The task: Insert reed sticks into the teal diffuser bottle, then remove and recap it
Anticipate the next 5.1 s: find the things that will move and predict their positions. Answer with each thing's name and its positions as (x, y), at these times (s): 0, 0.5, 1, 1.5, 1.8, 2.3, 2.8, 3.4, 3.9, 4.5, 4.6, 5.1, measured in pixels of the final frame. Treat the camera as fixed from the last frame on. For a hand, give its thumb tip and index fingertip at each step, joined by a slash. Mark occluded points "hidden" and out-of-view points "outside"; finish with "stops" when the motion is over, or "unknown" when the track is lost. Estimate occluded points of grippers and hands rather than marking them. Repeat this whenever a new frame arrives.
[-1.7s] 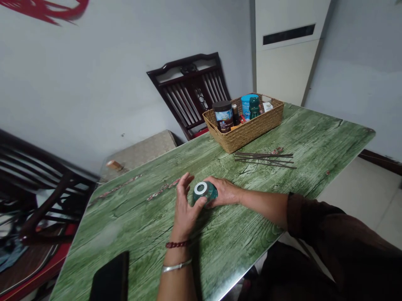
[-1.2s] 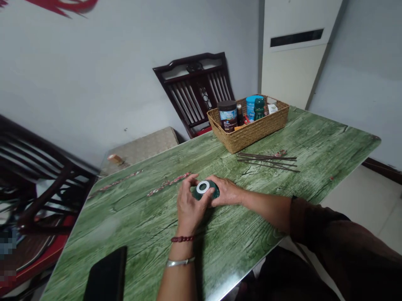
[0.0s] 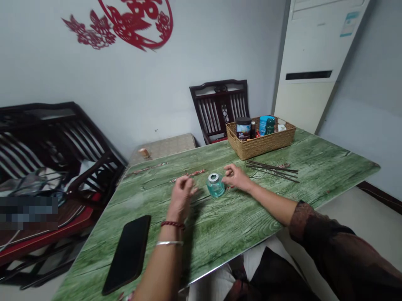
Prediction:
silver ring cap: (214, 177) (214, 177) (214, 177) (211, 178) (211, 177) (211, 177) (210, 177) (199, 173) (182, 190) (183, 193) stops
left hand: (194, 179)/(190, 181) (200, 204)/(193, 216) (206, 202)/(195, 215) (213, 179)/(212, 168) (213, 181)/(212, 172) (195, 176)/(202, 167) (200, 177)/(202, 167) (204, 177)/(193, 172) (188, 192)/(185, 188) (220, 187)/(211, 171) (219, 187)/(212, 172) (219, 188)/(213, 174)
right hand: (221, 179)/(225, 170) (243, 181)/(253, 190) (235, 191)/(248, 197) (207, 196)/(211, 177) (208, 196)/(212, 178) (207, 198)/(211, 177) (208, 198)/(211, 177) (208, 198)/(211, 177) (208, 198)/(211, 177) (213, 195)/(213, 174) (224, 187)/(222, 175) (272, 174)/(271, 174)

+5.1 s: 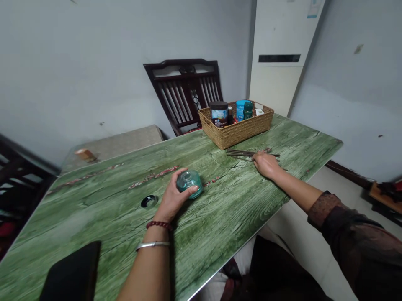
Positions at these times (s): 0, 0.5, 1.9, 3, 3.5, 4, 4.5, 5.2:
dark reed stick: hidden (229, 130) (178, 159) stops
dark reed stick: hidden hidden (251, 153) (191, 147) (186, 153) stops
dark reed stick: hidden hidden hidden hidden hidden (251, 158) (228, 120) (194, 149)
left hand: (198, 187)/(188, 170) (202, 192)/(193, 172) (205, 192)/(196, 174) stops
right hand: (255, 162)/(254, 162) (231, 143)/(232, 143) (253, 156)/(251, 154) (186, 154)/(193, 154) (245, 150)/(243, 152) (251, 158)/(250, 158) (219, 133)/(223, 132) (190, 159)/(198, 158)

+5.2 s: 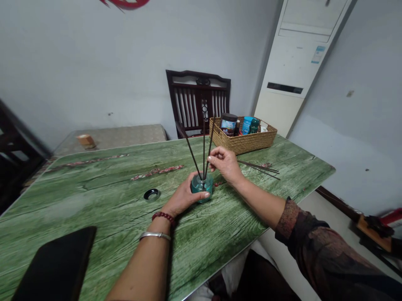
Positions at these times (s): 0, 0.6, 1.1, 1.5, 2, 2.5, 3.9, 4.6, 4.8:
dark reed stick: (209, 150) (216, 158) stops
dark reed stick: hidden hidden (249, 168) (243, 166) (242, 135) (210, 151) (203, 168) stops
dark reed stick: hidden hidden hidden hidden hidden hidden (240, 138) (190, 161) (190, 161)
dark reed stick: hidden hidden hidden hidden hidden hidden hidden (260, 172) (247, 168)
right hand: (206, 158)/(211, 158) (258, 161)/(256, 159) (251, 169)/(250, 168) (248, 166)/(247, 166) (234, 143)/(237, 143) (202, 162)/(206, 161) (230, 148)/(231, 146) (225, 167)/(221, 164) (251, 169)/(250, 169)

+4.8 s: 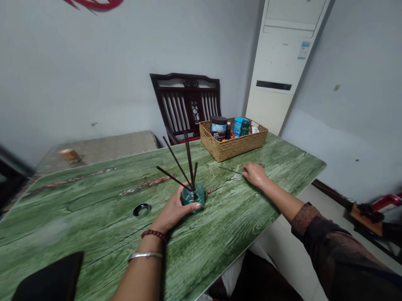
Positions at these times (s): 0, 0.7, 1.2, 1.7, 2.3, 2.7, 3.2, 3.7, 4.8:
teal glass diffuser bottle: (193, 197) (194, 198) (193, 196) (189, 196) (180, 164) (178, 162) (178, 162) (178, 162) (184, 172)
dark reed stick: (240, 173) (235, 144) (194, 177) hidden hidden hidden hidden hidden hidden
left hand: (201, 204)/(195, 185) (201, 205)/(195, 186) (201, 205)/(196, 185) (195, 197)/(186, 185) (186, 165)/(176, 159) (172, 169)/(162, 162) (163, 196)/(145, 175) (166, 195)/(154, 177) (191, 170)/(178, 160)
right hand: (244, 173)/(243, 172) (230, 157)/(231, 156) (192, 176)/(194, 174) (214, 184)/(211, 182) (212, 184)/(209, 185) (212, 182)/(214, 180) (214, 162)/(208, 146) (210, 178)/(203, 164) (197, 179)/(199, 169)

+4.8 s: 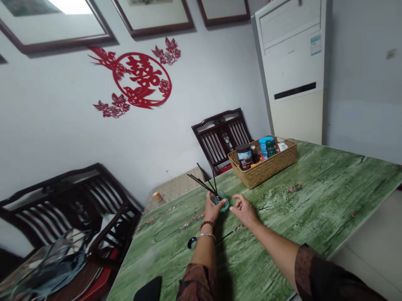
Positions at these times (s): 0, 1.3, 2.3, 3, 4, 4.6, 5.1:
teal glass diffuser bottle: (221, 202) (235, 231) stops
silver ring cap: (192, 242) (195, 243) (227, 220) (229, 221) stops
bunch of dark reed sticks: (206, 184) hidden (264, 201) (272, 205) stops
left hand: (226, 200)/(215, 192) (202, 244)/(197, 234) (231, 226)/(223, 217) (231, 228)/(227, 221) (229, 228)/(224, 211) (234, 229)/(222, 210) (236, 227)/(225, 212)

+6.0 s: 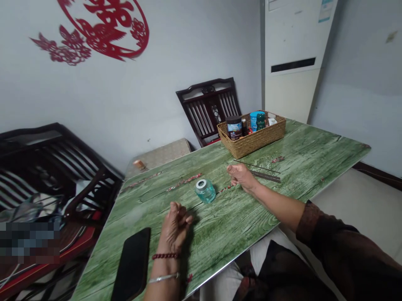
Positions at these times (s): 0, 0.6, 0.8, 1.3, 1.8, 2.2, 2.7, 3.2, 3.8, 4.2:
silver ring cap: (201, 184) (201, 184) (201, 184) (201, 184) (199, 185) (200, 185) (200, 185) (200, 185) (199, 185) (180, 184)
left hand: (175, 201)/(178, 211) (187, 211)/(184, 224) (189, 212)/(184, 225) (194, 212)/(184, 227) (199, 185)/(191, 172) (203, 188)/(201, 177) (187, 186)/(192, 174) (183, 186)/(190, 175) (191, 186)/(187, 174) (188, 186)/(177, 183)
right hand: (226, 166)/(235, 176) (230, 187)/(242, 196) (226, 198)/(241, 205) (226, 198)/(241, 205) (203, 205)/(205, 179) (202, 204)/(204, 184) stops

